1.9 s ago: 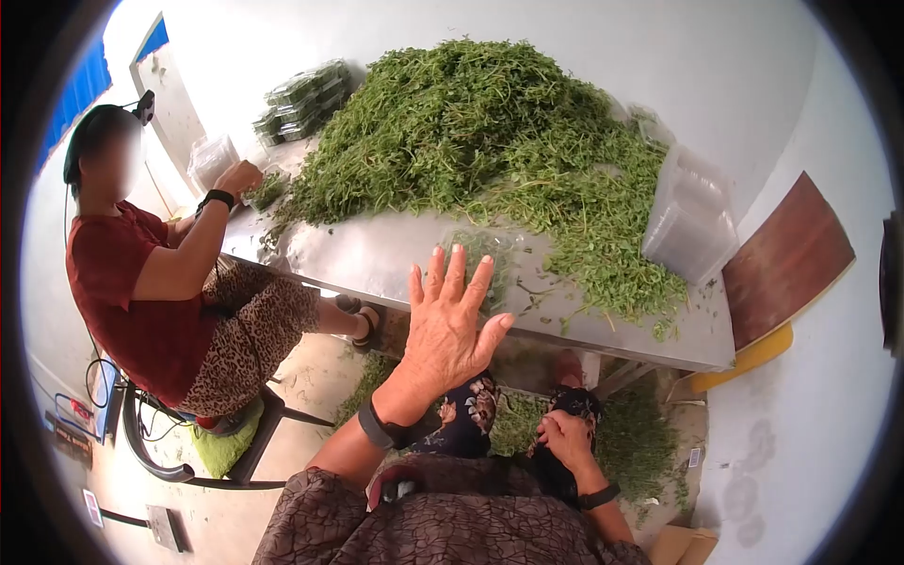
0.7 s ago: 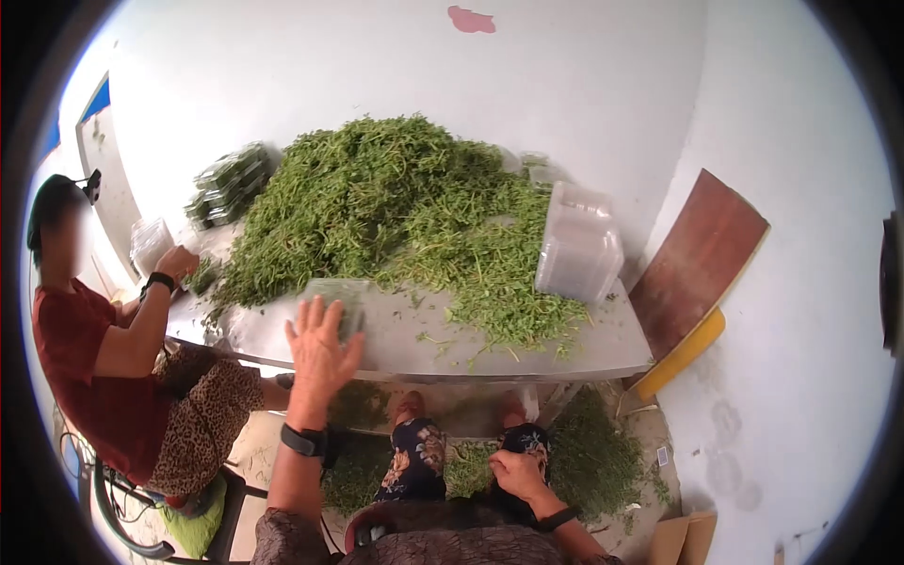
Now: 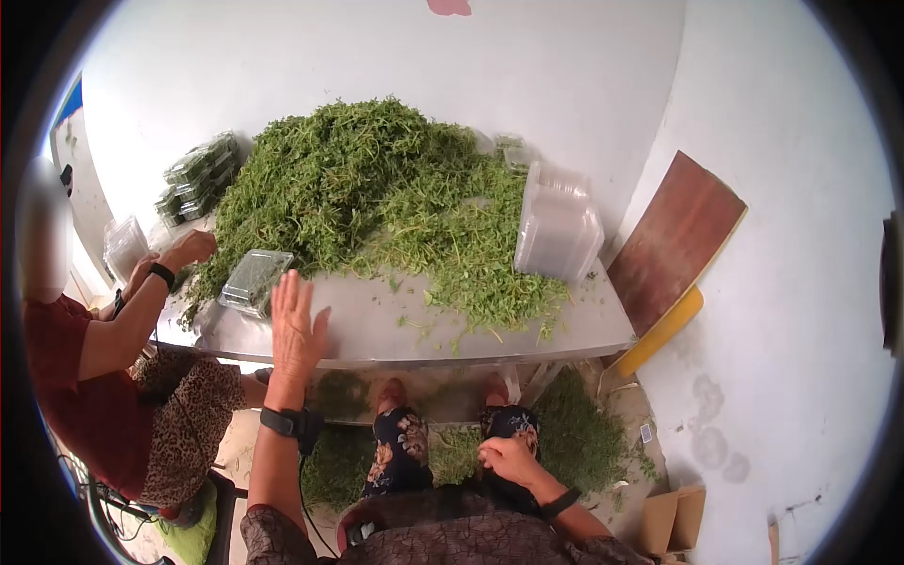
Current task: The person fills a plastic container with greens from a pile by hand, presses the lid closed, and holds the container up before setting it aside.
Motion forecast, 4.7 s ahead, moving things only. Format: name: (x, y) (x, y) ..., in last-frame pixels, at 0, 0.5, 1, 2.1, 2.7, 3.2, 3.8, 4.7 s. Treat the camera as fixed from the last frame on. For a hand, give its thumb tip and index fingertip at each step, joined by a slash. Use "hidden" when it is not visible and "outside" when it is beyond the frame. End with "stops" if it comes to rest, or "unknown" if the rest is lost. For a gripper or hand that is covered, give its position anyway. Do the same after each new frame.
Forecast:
open clear plastic clamshell: (562, 208) (562, 208) (556, 205) (556, 206) (554, 203) (558, 203) (562, 202) (476, 288)
left hand: (319, 308)/(302, 279) (353, 319)/(340, 296) (353, 320)/(343, 306) (352, 321)/(343, 304) (351, 320)/(343, 305) (350, 320)/(343, 305) (351, 319)/(345, 304) (382, 342)/(373, 316)
right hand: (481, 455)/(478, 453) (587, 275)/(586, 257) (552, 232)/(548, 222) (560, 212)/(562, 211) (553, 219)/(562, 213) (565, 180)/(571, 174) (575, 174)/(578, 171) (475, 340)/(469, 332)

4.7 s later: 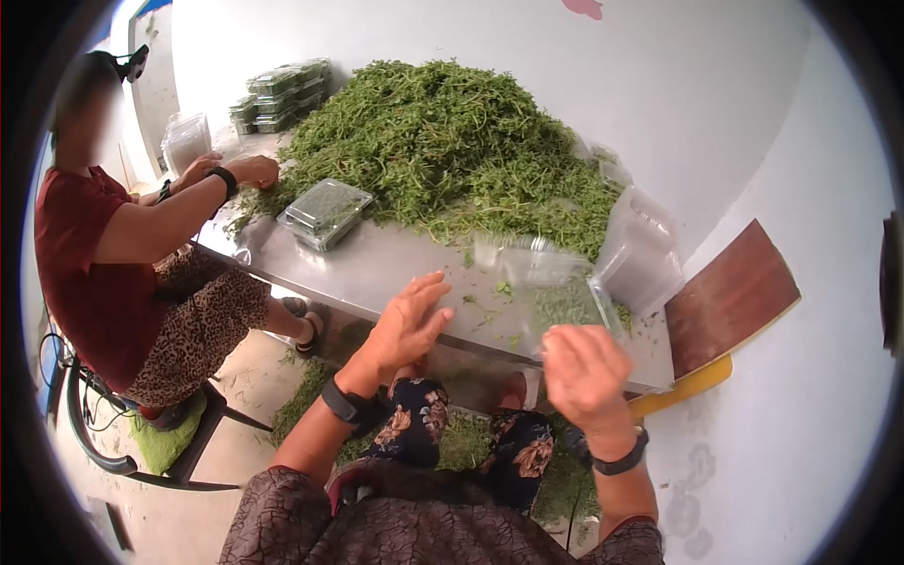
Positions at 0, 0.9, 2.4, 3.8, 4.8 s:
open clear plastic clamshell: (551, 290) (456, 282) (440, 269) stops
left hand: (446, 314)/(444, 285) (402, 316)/(395, 289) (378, 450)/(381, 445) (398, 352)/(400, 341) (305, 526)/(326, 528)
right hand: (554, 344)/(556, 335) (453, 369)/(447, 332) (497, 521)/(481, 515) outside (545, 562)/(528, 563)

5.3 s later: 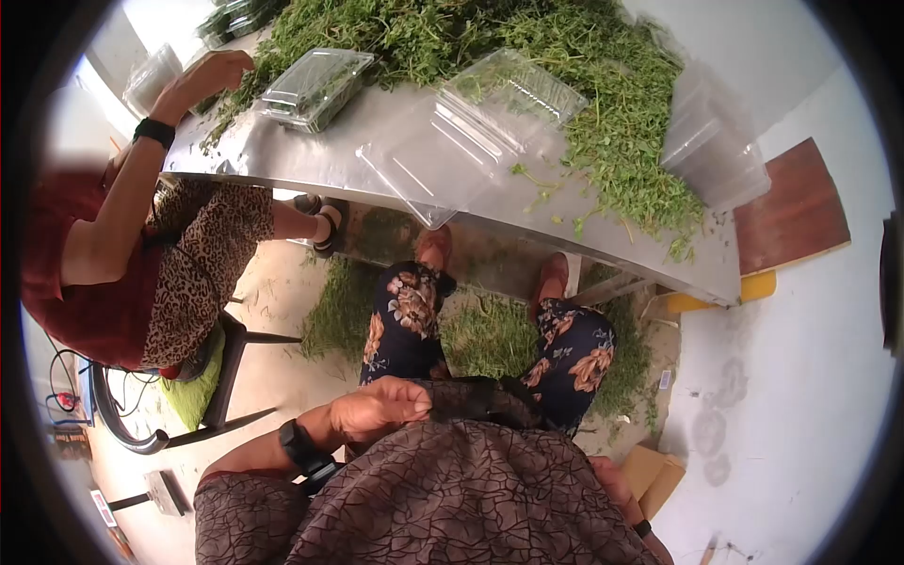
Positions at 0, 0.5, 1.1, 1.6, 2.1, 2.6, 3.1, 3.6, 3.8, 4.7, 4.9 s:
open clear plastic clamshell: (470, 136) (470, 136) (470, 136) (470, 136) (443, 115) (458, 108) (457, 117) (443, 110) stops
left hand: (425, 411)/(423, 420) (498, 423)/(490, 428) (477, 408)/(471, 403) (437, 244)/(429, 188) (343, 177)/(358, 151) (378, 157)/(393, 106) (455, 162)/(470, 138) (440, 157)/(451, 140) (433, 155)/(450, 137) (427, 156)/(454, 112) (429, 160)/(458, 117)
right hand: (584, 474)/(564, 465) (589, 470)/(568, 464) (584, 462)/(572, 458) (578, 430)/(578, 442) (577, 377)/(583, 379) (626, 253)/(626, 247) (625, 124)/(622, 90) (555, 99)/(552, 50) (558, 94)/(555, 67) (571, 138)/(592, 100) (579, 142)/(590, 120)

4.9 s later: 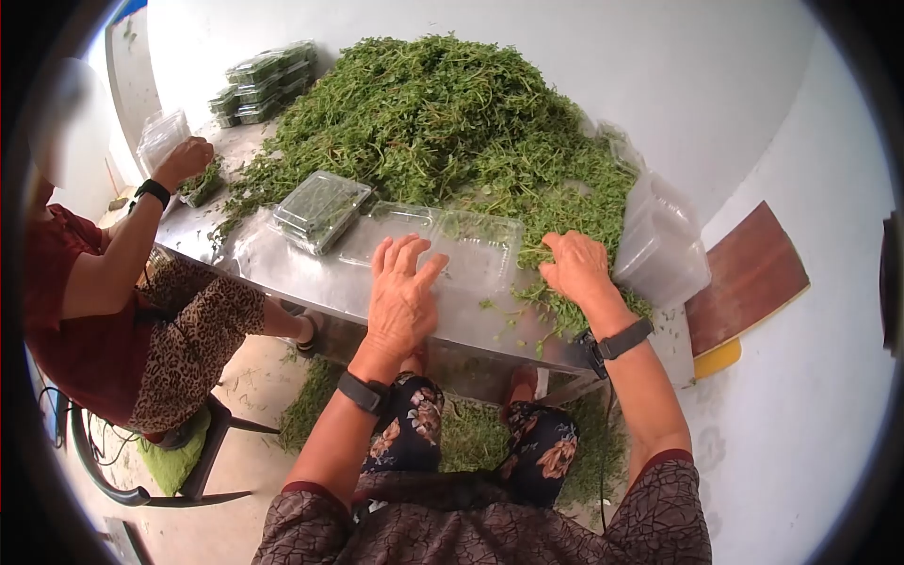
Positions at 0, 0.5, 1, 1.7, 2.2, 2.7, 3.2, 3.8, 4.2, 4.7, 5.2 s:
open clear plastic clamshell: (431, 246) (438, 252) (438, 252) (438, 252) (438, 252) (445, 254) (449, 253) (447, 250) stops
handful of leafy greens: (545, 258) (570, 204) (483, 255) (483, 255) (483, 255) (476, 247) (474, 262) (468, 254) (471, 263) stops
left hand: (417, 292)/(442, 258) (425, 294)/(452, 262) (421, 288)/(441, 254) (420, 294)/(447, 262) (421, 293)/(446, 263) (429, 298)/(452, 263) (432, 305)/(439, 294) (431, 307)/(440, 291) (435, 306)/(451, 276) (442, 302)/(455, 271) (432, 292)/(436, 252)
right hand: (541, 270)/(550, 248) (568, 205)/(564, 200) (531, 230)/(531, 230) (554, 260)/(553, 267) (551, 247)/(557, 228) (473, 294)/(471, 286) (493, 275)/(487, 270) (471, 270)/(468, 259) (482, 257)/(470, 243) (485, 256)/(475, 241) (497, 248)/(489, 234)

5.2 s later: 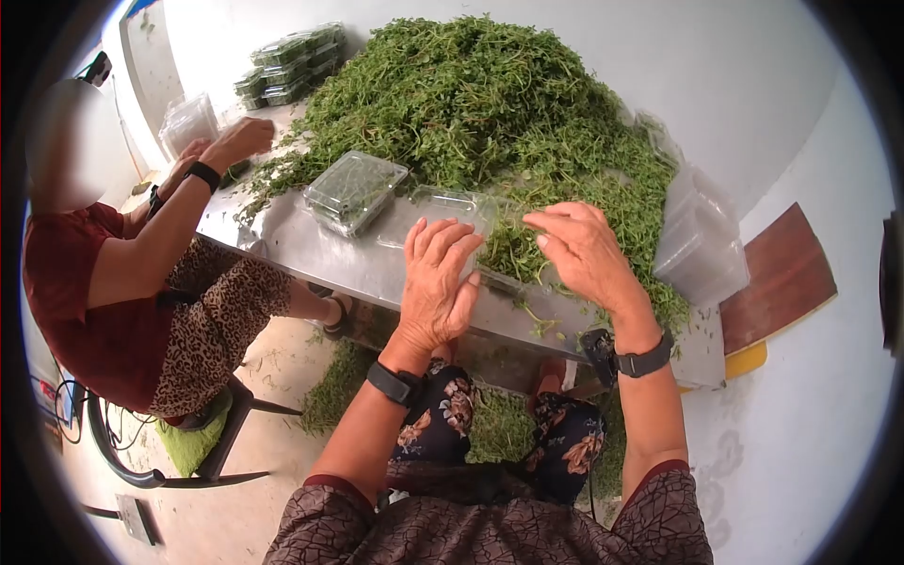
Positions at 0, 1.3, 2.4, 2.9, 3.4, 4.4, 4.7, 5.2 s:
handful of leafy greens: hidden hidden hidden hidden (540, 203) (525, 224) (517, 240) (514, 239)
left hand: (473, 280)/(479, 238) (484, 281)/(489, 250) (488, 289)/(490, 252) (491, 291)/(490, 254) (493, 288)/(488, 253) (485, 280)/(480, 241) (483, 279)/(479, 237) (485, 282)/(484, 255)
right hand: (543, 237)/(534, 222) (510, 245)/(508, 231) (562, 222)/(582, 205) (574, 183)/(570, 174) (551, 212)/(530, 190) (545, 193)/(543, 200) (570, 219)/(566, 208) (510, 285)/(503, 268)

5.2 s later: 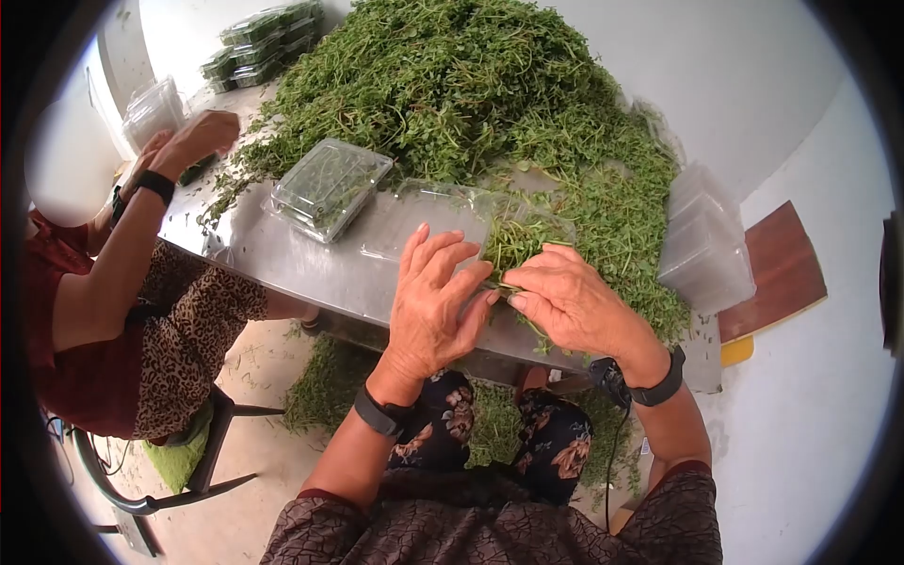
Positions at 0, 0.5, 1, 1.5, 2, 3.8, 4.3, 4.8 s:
handful of leafy greens: hidden hidden hidden hidden hidden (579, 203) (608, 197) (536, 242)
left hand: (486, 297)/(487, 269) (484, 298)/(494, 273) (489, 306)/(501, 283) (489, 304)/(490, 270) stops
right hand: (516, 303)/(508, 282) (522, 300)/(516, 287) (544, 302)/(525, 304) (616, 257)/(626, 233) (623, 228)/(617, 221) (579, 223)/(584, 188) (610, 190)/(608, 178) (584, 203)/(575, 200)

